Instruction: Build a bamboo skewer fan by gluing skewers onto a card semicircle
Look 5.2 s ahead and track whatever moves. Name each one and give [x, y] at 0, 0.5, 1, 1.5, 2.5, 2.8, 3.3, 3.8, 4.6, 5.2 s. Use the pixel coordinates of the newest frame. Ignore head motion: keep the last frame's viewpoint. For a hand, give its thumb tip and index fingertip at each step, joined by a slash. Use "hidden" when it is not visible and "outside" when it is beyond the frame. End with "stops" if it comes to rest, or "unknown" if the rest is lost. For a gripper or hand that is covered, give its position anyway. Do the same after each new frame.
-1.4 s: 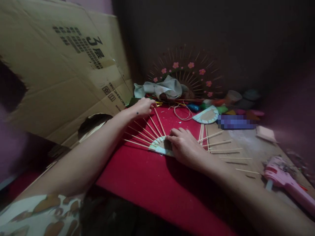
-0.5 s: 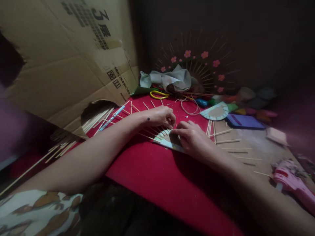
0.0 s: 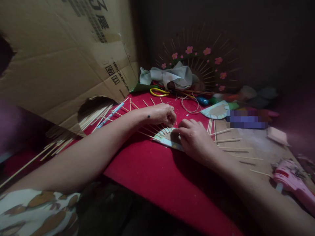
bamboo skewer: [209, 126] [209, 126] [209, 126] [209, 126] [209, 126] [209, 126] [192, 123] [194, 89] [181, 94] [179, 91]
left hand: [170, 126]/[170, 128] [171, 126]/[170, 128] [170, 126]/[171, 128] [174, 108]/[176, 110] [179, 99]/[177, 99] [206, 120]/[200, 121] [203, 119]/[199, 115] [184, 98]/[184, 98] [184, 102]/[183, 98] [182, 99]/[181, 98]
right hand: [181, 135]/[173, 138] [179, 137]/[176, 141] [193, 131]/[185, 127] [229, 142]/[228, 150] [189, 172]/[196, 174] [188, 177]/[191, 174] [192, 172]/[193, 168] [191, 170]/[196, 168] [201, 170]/[205, 179] [210, 171]/[212, 182]

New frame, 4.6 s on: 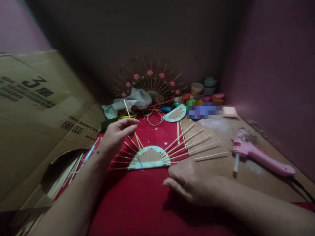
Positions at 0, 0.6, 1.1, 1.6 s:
right hand: [164, 184]/[176, 188] [165, 183]/[178, 189] [206, 149]/[209, 157] [261, 160]/[247, 143]

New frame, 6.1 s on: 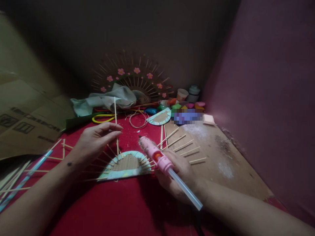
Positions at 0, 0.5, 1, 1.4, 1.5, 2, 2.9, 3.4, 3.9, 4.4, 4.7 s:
pink hot glue gun: hidden [159, 161] [147, 161] [137, 162] [136, 162] [139, 163] [135, 167] [133, 169] [139, 163] [145, 163] [145, 165]
bamboo skewer: [117, 126] [117, 127] [120, 125] [114, 124] [114, 124] [115, 123] [115, 123] [117, 125] [122, 129] [124, 133] [125, 134]
left hand: [121, 133]/[122, 131] [123, 133]/[124, 132] [125, 133]/[129, 132] [118, 133]/[124, 131] [118, 133]/[124, 131] [118, 133]/[125, 132] [118, 134]/[125, 131] [120, 135]/[125, 132] [125, 138]/[130, 135] [128, 140]/[131, 136] [128, 140]/[131, 138]

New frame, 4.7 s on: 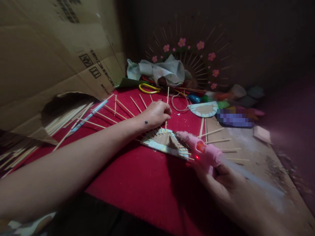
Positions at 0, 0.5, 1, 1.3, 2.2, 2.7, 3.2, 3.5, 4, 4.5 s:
pink hot glue gun: [203, 150] [201, 152] [201, 152] [201, 152] [199, 151] [194, 151] [220, 149] [281, 163] [279, 171] [286, 182]
left hand: [168, 117]/[170, 116] [169, 118]/[170, 117] [168, 120]/[170, 121] [165, 126]/[168, 127] [165, 128]/[166, 129] [165, 126]/[163, 128] [168, 121]/[165, 120] [168, 115]/[165, 117] [164, 107]/[164, 110] [162, 124]/[162, 124]
right hand: [196, 161]/[182, 139] [195, 163]/[182, 138] [194, 162]/[181, 137] [194, 162]/[182, 137] [193, 162]/[182, 140] [195, 164]/[183, 153] [227, 166]/[220, 146] [282, 174]/[283, 149] [296, 180]/[282, 160] [185, 144]/[179, 145]

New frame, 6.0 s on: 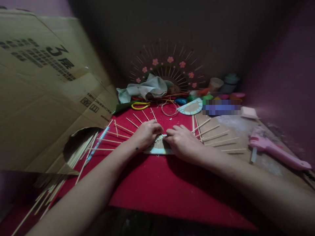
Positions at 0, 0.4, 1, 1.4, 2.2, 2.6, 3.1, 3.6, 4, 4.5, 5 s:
pink hot glue gun: [272, 148] [272, 148] [272, 148] [272, 148] [272, 148] [266, 144] [266, 143] [302, 125] [213, 129] [205, 135] [205, 136]
left hand: [160, 131]/[162, 134] [160, 132]/[162, 134] [161, 131]/[162, 133] [160, 128]/[162, 131] [166, 135]/[164, 136] [167, 135]/[164, 136] [167, 131]/[164, 134] [167, 131]/[161, 134] [170, 148]/[166, 150] [170, 149]/[167, 152] [170, 149]/[169, 151]
right hand: [169, 143]/[168, 146] [168, 142]/[167, 145] [169, 142]/[168, 144] [171, 135]/[169, 137] [242, 135]/[238, 134] [278, 153]/[270, 139] [277, 154]/[269, 146] [268, 138]/[257, 143] [209, 141]/[225, 158] [199, 145]/[211, 157] [203, 146]/[200, 149]

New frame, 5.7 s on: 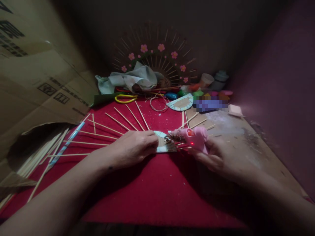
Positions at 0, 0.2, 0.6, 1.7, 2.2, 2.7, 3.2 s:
right hand: [192, 149]/[190, 154] [191, 150]/[190, 156] [190, 153]/[187, 156] [189, 152]/[183, 151] [189, 151]/[181, 148] [190, 147]/[180, 140] [189, 147]/[179, 140]

